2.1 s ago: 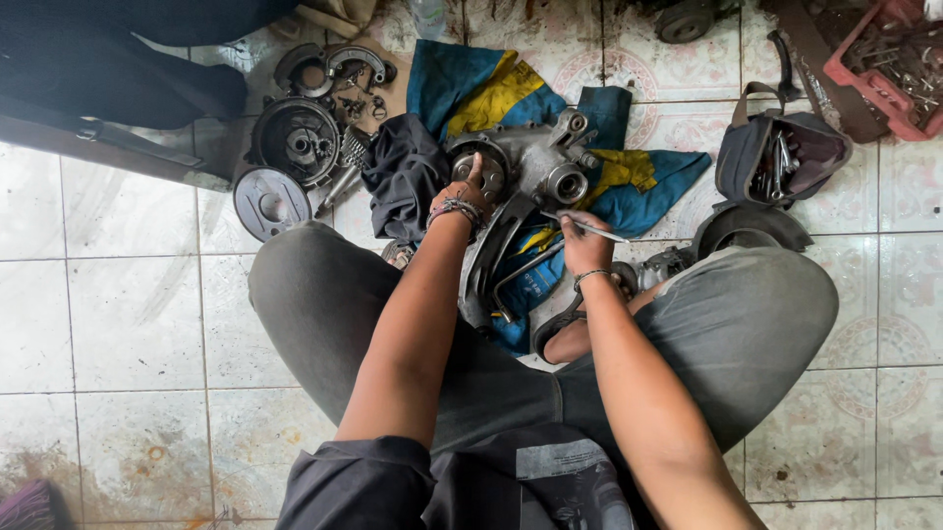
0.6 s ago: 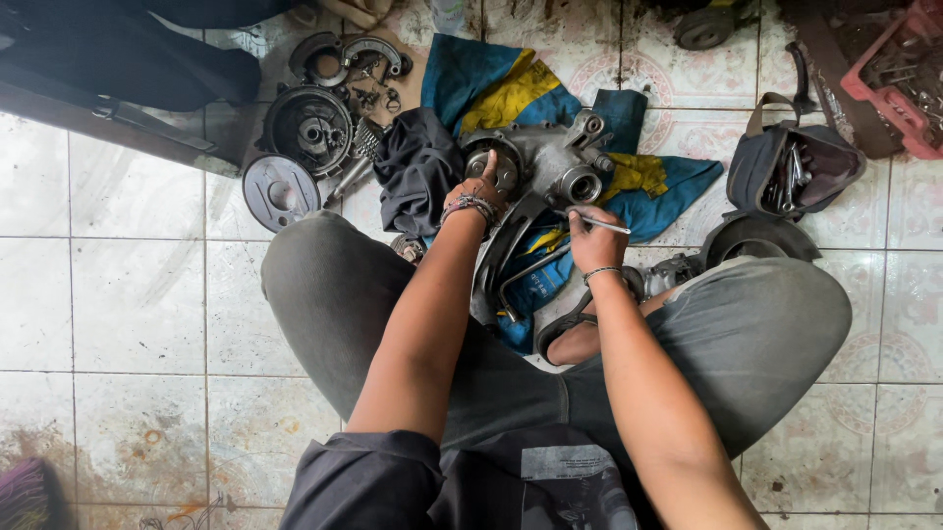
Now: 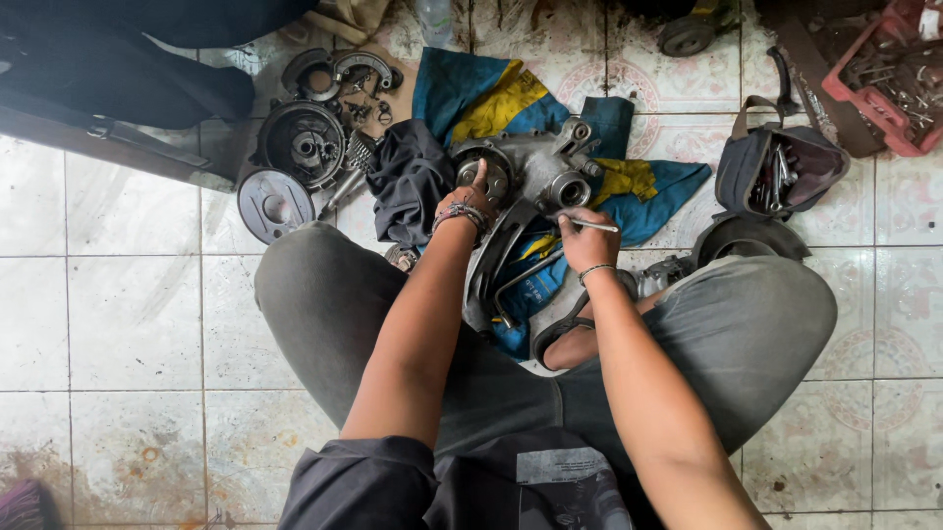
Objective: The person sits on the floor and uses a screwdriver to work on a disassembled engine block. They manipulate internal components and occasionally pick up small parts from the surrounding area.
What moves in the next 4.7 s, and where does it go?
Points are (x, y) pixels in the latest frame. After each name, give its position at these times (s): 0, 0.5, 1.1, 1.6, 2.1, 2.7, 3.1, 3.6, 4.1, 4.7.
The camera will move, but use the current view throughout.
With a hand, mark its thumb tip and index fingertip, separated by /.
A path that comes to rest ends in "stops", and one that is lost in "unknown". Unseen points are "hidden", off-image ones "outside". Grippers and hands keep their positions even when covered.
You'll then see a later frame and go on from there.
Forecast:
slim metal screwdriver: (585, 222) (608, 218) (609, 228) (611, 236) (617, 235) (616, 243) (532, 266) (543, 245) (547, 251) (565, 268)
right hand: (564, 217)/(560, 214) (581, 207)/(577, 209) (590, 216)/(586, 213) (592, 212)/(585, 212) (598, 214)/(587, 214) (596, 222)/(587, 222) (525, 260)/(523, 252) (534, 269)/(538, 261) (545, 270)/(544, 263) (561, 268)/(556, 266)

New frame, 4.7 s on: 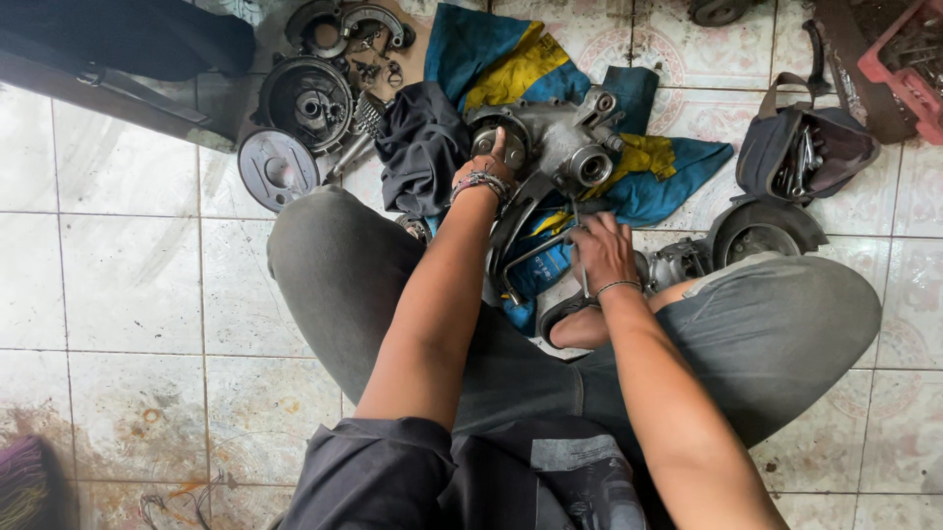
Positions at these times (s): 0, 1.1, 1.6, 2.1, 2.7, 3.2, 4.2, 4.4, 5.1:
slim metal screwdriver: (581, 247) (622, 199) (615, 177) (606, 180) (598, 191) (620, 185) (600, 185) (621, 178) (609, 180)
right hand: (576, 247)/(571, 245) (597, 184)/(585, 187) (591, 180)/(587, 176) (586, 177)/(577, 176) (578, 188)/(571, 187) (593, 183)/(583, 179) (581, 185)/(573, 182) (595, 180)/(587, 177) (588, 179)/(582, 177)

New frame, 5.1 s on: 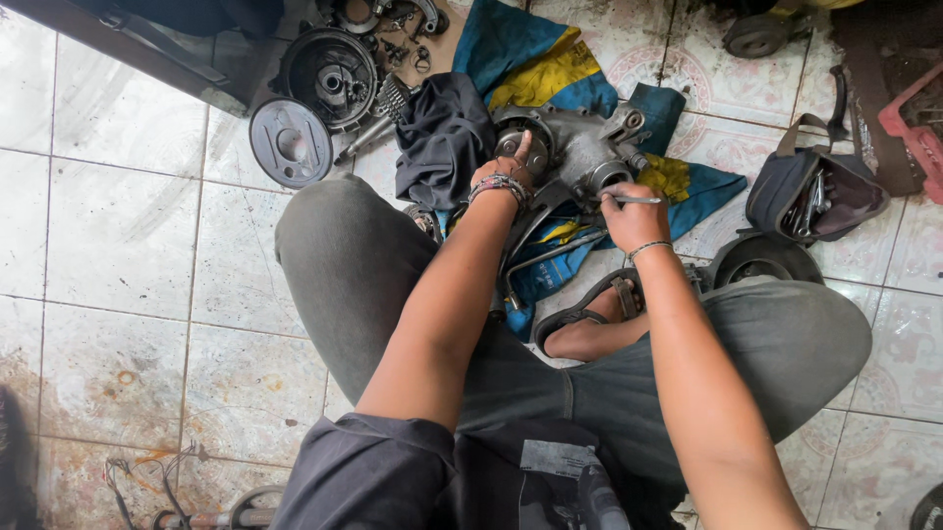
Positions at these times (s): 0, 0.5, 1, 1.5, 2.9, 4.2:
slim metal screwdriver: (626, 199) (631, 202) (608, 211) (619, 204) (626, 201) (634, 192)
right hand: (605, 195)/(599, 193) (605, 198)/(598, 195) (592, 209)/(584, 204) (598, 203)/(588, 198) (601, 198)/(593, 193) (605, 192)/(597, 187)

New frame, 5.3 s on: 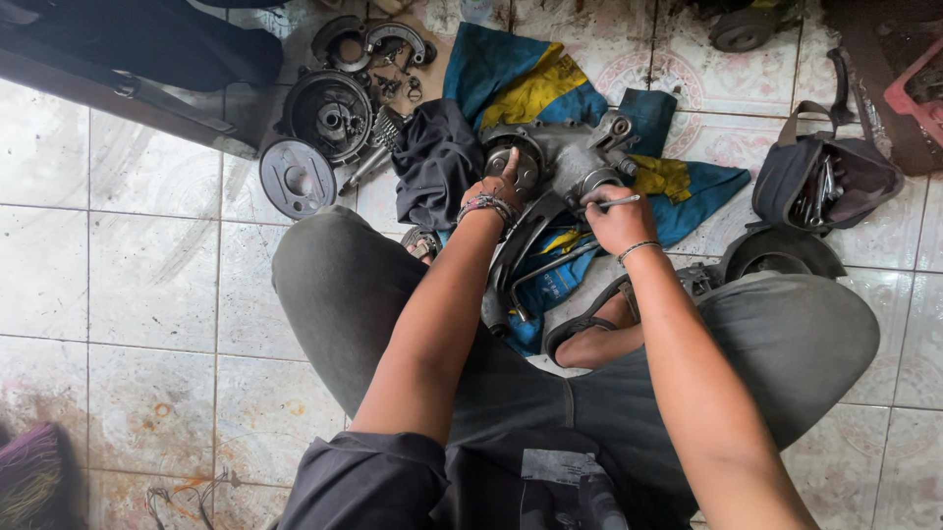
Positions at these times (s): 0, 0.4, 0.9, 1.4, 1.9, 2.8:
slim metal screwdriver: (610, 202) (629, 198) (635, 199) (624, 205) (603, 210) (616, 208)
right hand: (590, 206)/(581, 203) (602, 198)/(594, 194) (607, 196)/(599, 191) (602, 199)/(594, 194) (586, 209)/(578, 204) (594, 208)/(583, 203)

